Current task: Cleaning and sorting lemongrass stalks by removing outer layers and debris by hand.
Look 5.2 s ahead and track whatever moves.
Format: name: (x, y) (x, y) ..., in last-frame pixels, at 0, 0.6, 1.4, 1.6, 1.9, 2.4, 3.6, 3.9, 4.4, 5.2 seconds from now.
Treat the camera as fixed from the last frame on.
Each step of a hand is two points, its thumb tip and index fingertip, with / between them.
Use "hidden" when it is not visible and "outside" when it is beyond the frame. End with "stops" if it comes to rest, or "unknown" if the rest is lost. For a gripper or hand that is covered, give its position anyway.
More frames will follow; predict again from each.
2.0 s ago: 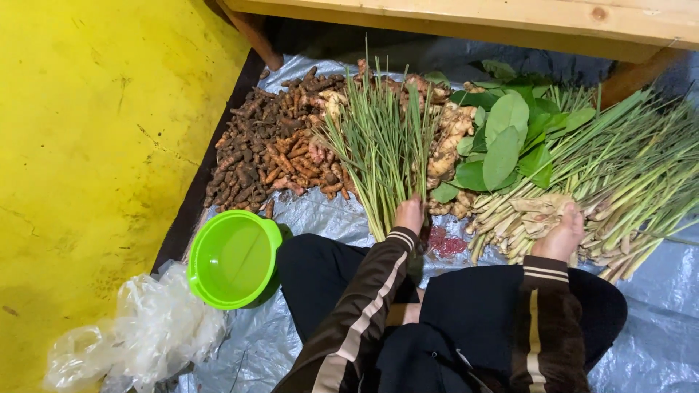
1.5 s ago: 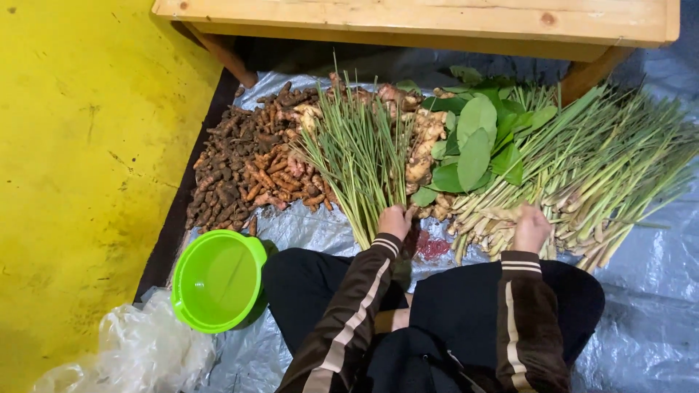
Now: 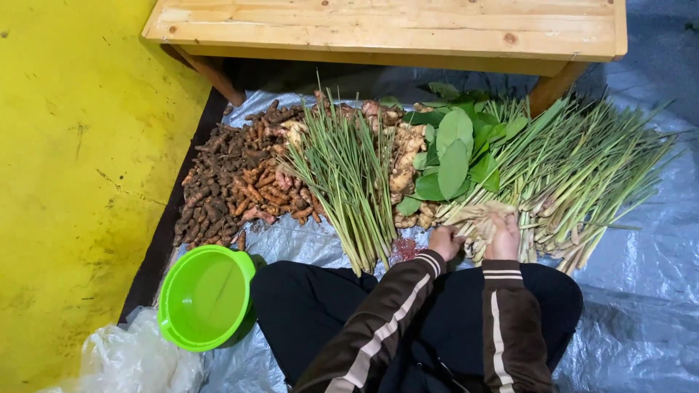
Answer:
beige wiping cloth: (484, 221) (505, 214) (428, 223) (402, 225) (397, 237) (407, 243) (399, 242) (396, 256) (402, 253) (490, 221)
lemongrass stalk: (505, 166) (500, 167) (438, 134) (449, 146) (452, 154) (467, 171) (453, 155) (430, 157) (362, 140) (388, 153)
left hand: (463, 239)/(459, 234) (423, 225)/(428, 225) (378, 218)/(386, 209) (393, 229)/(398, 222) (395, 241)/(399, 236) (399, 245)/(403, 244) (393, 241)/(395, 238) (386, 228)/(386, 221) (391, 219)/(390, 216) (400, 214)/(398, 213)
right hand: (495, 210)/(499, 206) (521, 211)/(516, 210) (440, 222)/(448, 206) (423, 221)/(413, 214) (394, 233)/(397, 222) (406, 230)/(406, 233) (394, 229)/(401, 225) (391, 241)/(401, 241) (400, 243)/(401, 231) (506, 209)/(505, 211)

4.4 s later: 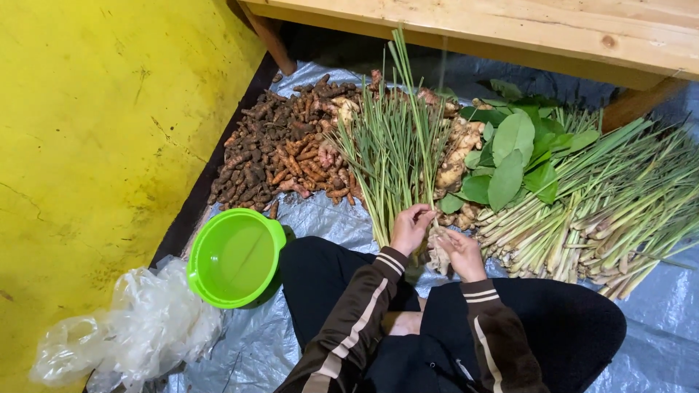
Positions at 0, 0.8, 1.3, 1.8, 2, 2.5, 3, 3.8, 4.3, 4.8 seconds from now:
beige wiping cloth: (438, 250) (539, 231) (538, 238) (526, 239) (520, 242) (481, 246) (468, 243) (518, 207) (457, 239) (516, 214)
lemongrass stalk: (419, 129) (439, 147) (441, 147) (437, 152) (437, 152) (437, 152) hidden hidden hidden hidden
lemongrass stalk: hidden hidden hidden (550, 182) (555, 183) (551, 169) (548, 178) (547, 190) (538, 164) (494, 164)
left hand: (434, 214)/(433, 210) (440, 210)/(437, 209) (451, 210)/(444, 218) (484, 238)/(475, 227) (489, 233)/(486, 231) (471, 233)/(473, 226) (459, 241)/(461, 237) (444, 241)/(452, 241) (442, 232)/(450, 248) (423, 235)/(431, 250)
right hand: (438, 239)/(440, 228) (559, 222)/(558, 224) (572, 227)/(567, 228) (553, 226)/(547, 228) (546, 220)/(541, 224) (483, 227)/(480, 227) (469, 226)/(470, 224) (531, 194)/(530, 194) (452, 230)/(457, 231) (535, 200)/(529, 199)

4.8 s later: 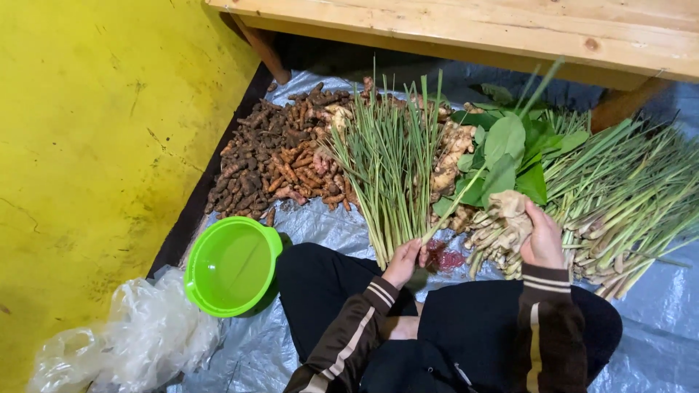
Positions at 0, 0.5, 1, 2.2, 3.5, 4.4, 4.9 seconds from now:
beige wiping cloth: (509, 215) (444, 241) (489, 213) (446, 235) (524, 242) (529, 236) (459, 251)
lemongrass stalk: (486, 166) (513, 163) (536, 170) (429, 163) hidden hidden hidden
lemongrass stalk: hidden hidden hidden hidden (547, 183) (566, 178) (521, 179)
left hand: (418, 238)/(426, 253) (428, 236)/(434, 256) (429, 240)/(432, 258) (410, 236)/(415, 250) (494, 230)/(493, 220) (503, 232)/(510, 227) (446, 239)/(450, 230)
right hand: (527, 200)/(521, 199) (437, 233)/(441, 230) (500, 197)/(496, 205) (447, 236)/(449, 225) (555, 228)/(552, 227) (567, 226)/(551, 217) (473, 236)/(465, 227)

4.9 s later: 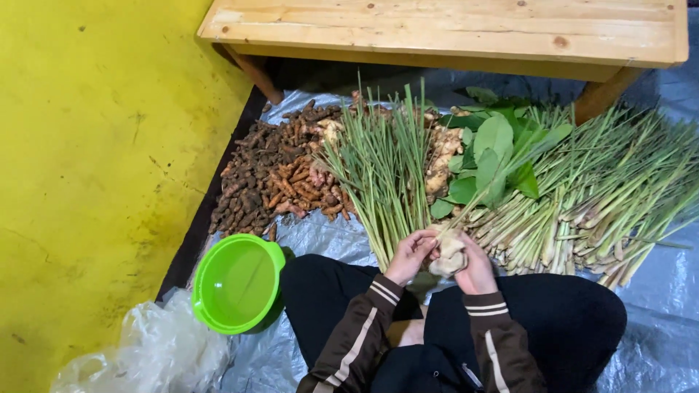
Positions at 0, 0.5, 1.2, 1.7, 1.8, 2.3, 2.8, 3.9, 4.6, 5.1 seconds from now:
beige wiping cloth: (448, 252) (426, 264) (468, 226) (468, 226) (456, 228) (422, 249) (419, 262) (493, 231) (545, 235) (531, 238)
lemongrass stalk: (502, 178) (479, 199) (504, 198) (502, 200) (497, 198) (485, 189) (414, 177) (418, 175) hidden hidden
left hand: (434, 241)/(437, 232) (412, 265)/(418, 254) (418, 252)/(422, 245) (413, 249)/(413, 244) (410, 246)/(408, 242) (411, 246)/(410, 245) (421, 246)/(411, 230) (420, 226)/(414, 225) (472, 246)/(468, 240) (481, 237)/(488, 242)
right hand: (461, 237)/(453, 228) (426, 247)/(428, 242) (480, 210)/(482, 214) (480, 208)/(481, 209) (466, 212)/(467, 211) (416, 241)/(420, 236) (414, 265)/(415, 250) (516, 221)/(516, 219) (569, 235)/(570, 226) (567, 232)/(554, 220)

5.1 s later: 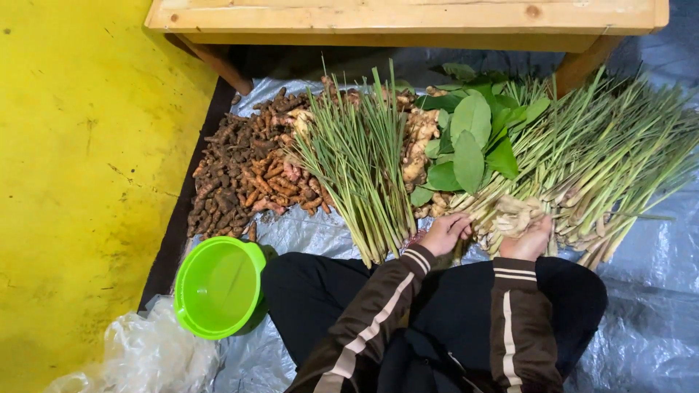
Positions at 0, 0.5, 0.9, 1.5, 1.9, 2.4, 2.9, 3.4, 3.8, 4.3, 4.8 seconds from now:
beige wiping cloth: (517, 216) (445, 224) (429, 237) (441, 220) (451, 200) (405, 225) (404, 238) (434, 205) (452, 196) (410, 238) (420, 232)
lemongrass stalk: (524, 164) (506, 156) (502, 165) (490, 164) (483, 164) (442, 140) (444, 143) (467, 158) (479, 166) (437, 139) (380, 159)
left hand: (466, 220)/(474, 224) (432, 219)/(443, 223) (418, 236)/(422, 239) (408, 237)/(411, 254) (402, 244)/(409, 258) (396, 236)/(402, 251) (392, 237)/(397, 256) (397, 244)/(398, 264) (397, 239)/(400, 260) (388, 229)/(398, 230) (399, 213)/(396, 215)
right hand: (552, 208)/(538, 196) (459, 215)/(454, 211) (434, 223)/(431, 222) (446, 206)/(443, 200) (463, 186)/(462, 181) (408, 209)/(408, 204) (399, 222)/(401, 221) (439, 189)/(440, 187) (467, 178)/(466, 174) (407, 223)/(410, 216) (420, 223)/(421, 216)

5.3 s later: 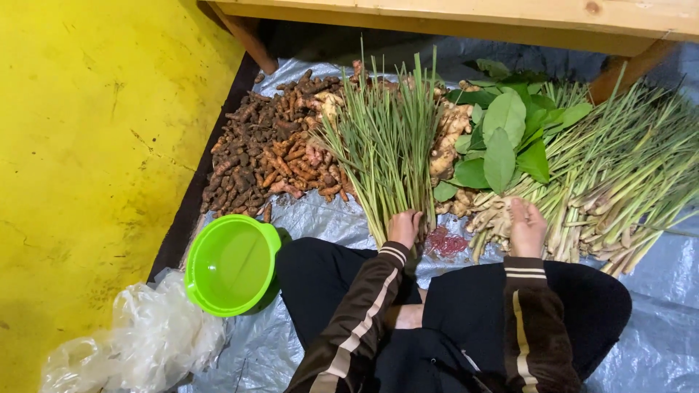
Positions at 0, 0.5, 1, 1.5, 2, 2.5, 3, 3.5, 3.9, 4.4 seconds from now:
beige wiping cloth: (497, 217) (556, 218) (517, 222) (483, 222) (459, 216) (476, 222) (459, 226) stops
lemongrass stalk: hidden hidden (550, 174) (539, 176) (528, 165) (526, 178) (530, 186) (528, 195) stops
left hand: (422, 211)/(416, 220) (426, 218)/(423, 228) (482, 236)/(481, 222) (462, 223)/(473, 220) (439, 212)/(447, 224) (428, 208)/(436, 209) (435, 213)/(438, 210) (441, 216)/(444, 210) (442, 217)/(448, 217) (445, 228)/(450, 233)
right hand: (514, 199)/(513, 198) (557, 216)/(572, 212) (532, 205)/(533, 199) (491, 220)/(496, 208) (467, 223)/(467, 213) (494, 220)/(496, 216) (469, 227)/(470, 221) (474, 221)/(470, 215) (472, 222)/(477, 213) (473, 219)/(469, 211)

